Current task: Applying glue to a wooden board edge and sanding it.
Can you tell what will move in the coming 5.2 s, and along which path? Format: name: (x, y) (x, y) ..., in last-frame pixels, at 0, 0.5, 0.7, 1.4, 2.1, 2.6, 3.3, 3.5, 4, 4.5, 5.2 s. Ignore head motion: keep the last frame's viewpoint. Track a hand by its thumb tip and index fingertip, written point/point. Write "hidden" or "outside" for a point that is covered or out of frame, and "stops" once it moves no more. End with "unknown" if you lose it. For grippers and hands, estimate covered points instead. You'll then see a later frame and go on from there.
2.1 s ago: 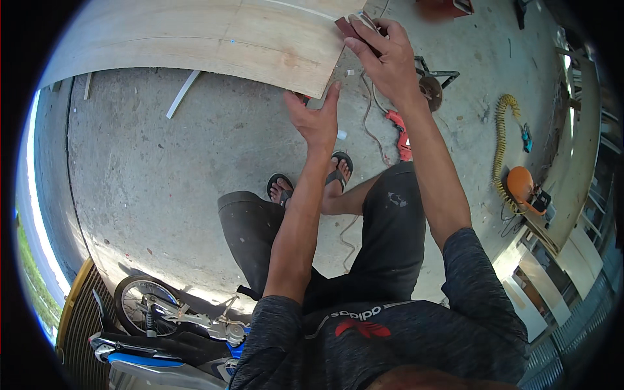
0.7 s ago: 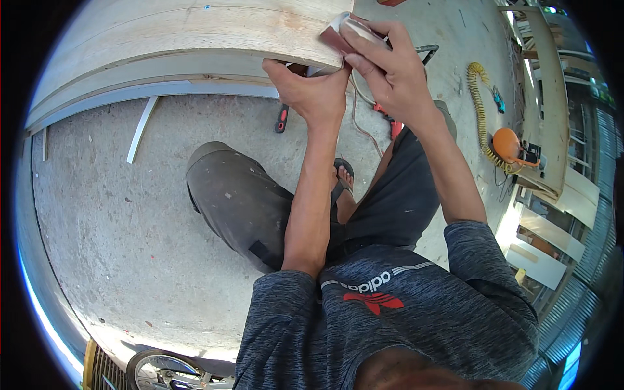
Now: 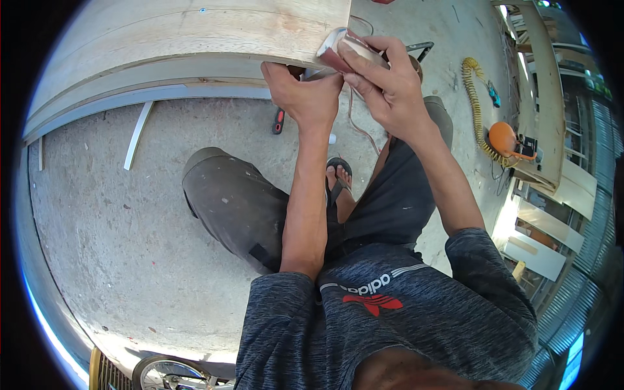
sandpaper-wrapped wooden block: (343, 51) (348, 35) (348, 22) (344, 20) (343, 56) (338, 44) (331, 27) (333, 30) (340, 40) (342, 33) (329, 29)
left hand: (343, 54)/(293, 42) (342, 54)/(295, 39) (346, 54)/(296, 40) (340, 52)/(293, 35) (338, 54)/(289, 36) (342, 55)/(293, 40) (353, 51)/(307, 36) (348, 51)/(310, 38) (352, 56)/(315, 37) (347, 55)/(311, 38) (353, 56)/(317, 38)
right hand: (349, 67)/(340, 43) (355, 49)/(348, 24) (351, 48)/(343, 24) (350, 51)/(340, 27) (350, 59)/(346, 34) (350, 19)/outside (333, 35)/(332, 12) (335, 19)/outside (345, 42)/(342, 15) (341, 37)/(341, 13) (337, 50)/(331, 22)

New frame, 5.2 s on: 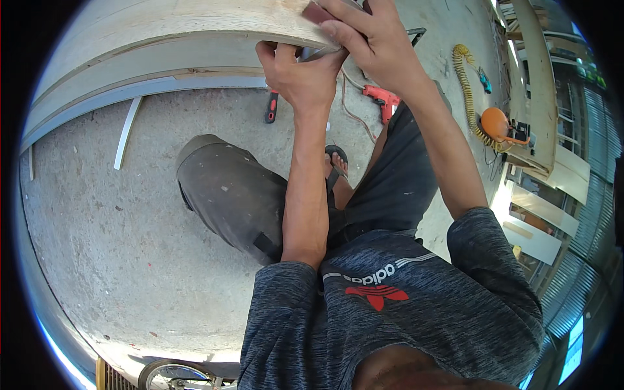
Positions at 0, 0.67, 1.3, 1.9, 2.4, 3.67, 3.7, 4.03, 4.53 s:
sandpaper-wrapped wooden block: (322, 13) outside (332, 9) (337, 23) (321, 10) (339, 23) (331, 9) (324, 5) (334, 23)
left hand: (345, 41)/(307, 24) (341, 42)/(306, 21) (335, 43)/(301, 24) (337, 46)/(301, 26) (333, 46)/(300, 24) (336, 43)/(301, 23) stops
right hand: (331, 33)/(324, 6) (343, 14)/outside (332, 19)/outside (325, 32)/(322, 4) (322, 36)/(318, 12) (338, 38)/(336, 11) (336, 30)/(333, 5) (332, 26)/(328, 1) (333, 26)/(327, 0)

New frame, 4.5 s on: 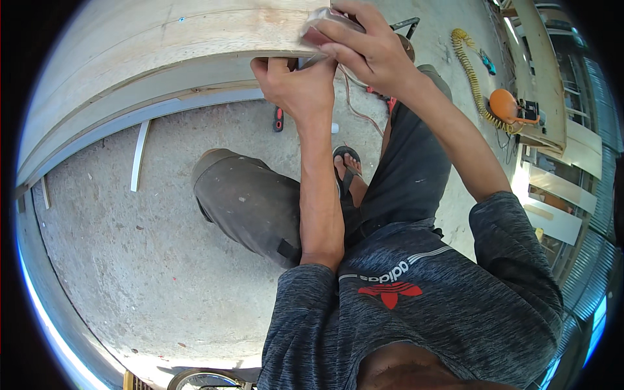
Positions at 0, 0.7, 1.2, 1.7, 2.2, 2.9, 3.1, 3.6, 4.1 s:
sandpaper-wrapped wooden block: (324, 27) (314, 11) (309, 11) (305, 11) outside outside (312, 12) (367, 29) (348, 3)
left hand: (332, 44)/(292, 31) (319, 38)/(234, 48) (331, 36)/(232, 63) (320, 41)/(232, 57) (334, 39)/(238, 46) (330, 42)/(237, 47) (333, 44)/(239, 43) (310, 58)/(298, 18) (298, 64)/(293, 30)
right hand: (323, 31)/(313, 6) (309, 22)/(300, 1) outside (300, 30)/(290, 7) (306, 21)/(294, 2) (308, 3)/outside (310, 34)/(303, 10) (387, 7)/(368, 8) (352, 0)/outside

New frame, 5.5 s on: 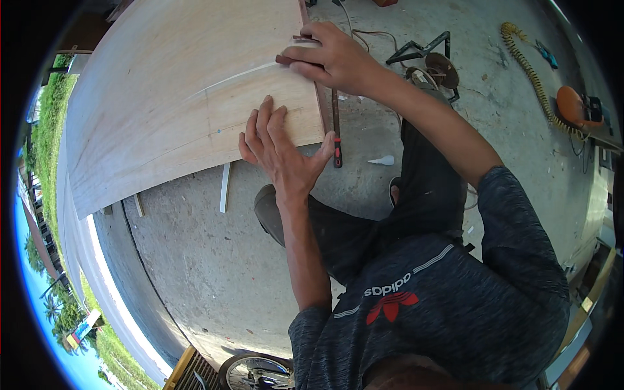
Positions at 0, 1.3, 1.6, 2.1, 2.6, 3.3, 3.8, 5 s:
sandpaper-wrapped wooden block: (296, 53) (311, 83) (301, 80) outside outside outside outside outside
left hand: (329, 131)/(286, 107) (326, 132)/(265, 104) (323, 135)/(264, 105) (342, 128)/(300, 103) (343, 146)/(301, 122) (341, 156)/(295, 136) (338, 154)/(296, 136) (336, 161)/(293, 143)
right hand: (296, 72)/(285, 61) (307, 93)/(294, 81) (304, 93)/(290, 77) (295, 1)/outside outside outside outside outside

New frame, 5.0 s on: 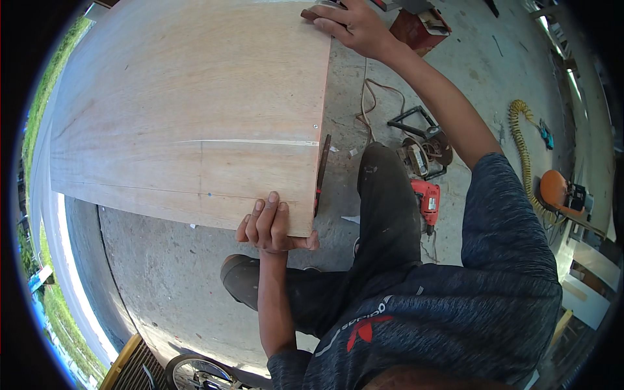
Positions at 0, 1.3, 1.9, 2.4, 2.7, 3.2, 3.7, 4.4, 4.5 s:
sandpaper-wrapped wooden block: (316, 13) hidden (315, 29) (311, 79) (329, 261) (359, 190) (382, 199) (379, 213) (385, 211)
left hand: (318, 234)/(282, 206) (326, 229)/(290, 201) (327, 217)/(293, 189) (333, 208)/(283, 172) (286, 222)/(256, 174) (318, 128)/(311, 89) (312, 190)/(321, 152) (316, 114)/(299, 58) (316, 109)/(303, 56)
right hand: (319, 19)/(309, 8) outside (319, 41)/(309, 29) (317, 79)/(307, 64) (341, 261)/(323, 261) (362, 176)/(360, 159) (388, 183)/(382, 166) (381, 196)/(376, 176) (382, 194)/(379, 175)

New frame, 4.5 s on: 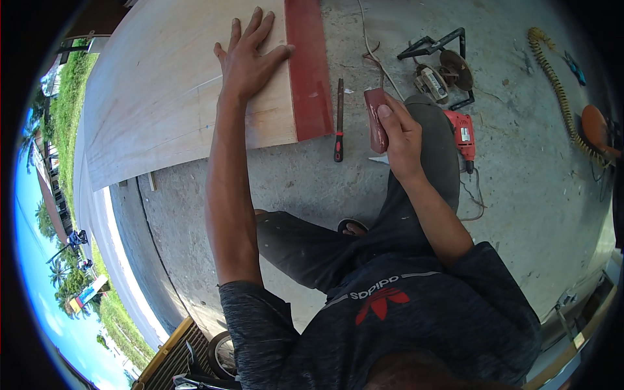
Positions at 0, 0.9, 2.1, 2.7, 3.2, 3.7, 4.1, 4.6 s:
sandpaper-wrapped wooden block: (377, 120) (351, 192) stops
small white glue bottle: (383, 159) (383, 160) (333, 153) (350, 101) (344, 43) (351, 2) (338, 19) (345, 17)
small white glue bottle cap: (372, 158) (373, 158) (321, 132) (245, 58) (242, 65) stops
left hand: (295, 52)/(271, 15) (270, 31)/(257, 20) (332, 136)/(345, 135) (252, 60)/(246, 55) (250, 58)/(246, 56) stops
right hand: (377, 110)/(372, 94) (385, 167)/(384, 156) (336, 158)/(317, 152) (342, 112)/(342, 91) (345, 40)/(336, 37) outside (338, 24)/(328, 19) (345, 17)/(338, 7)

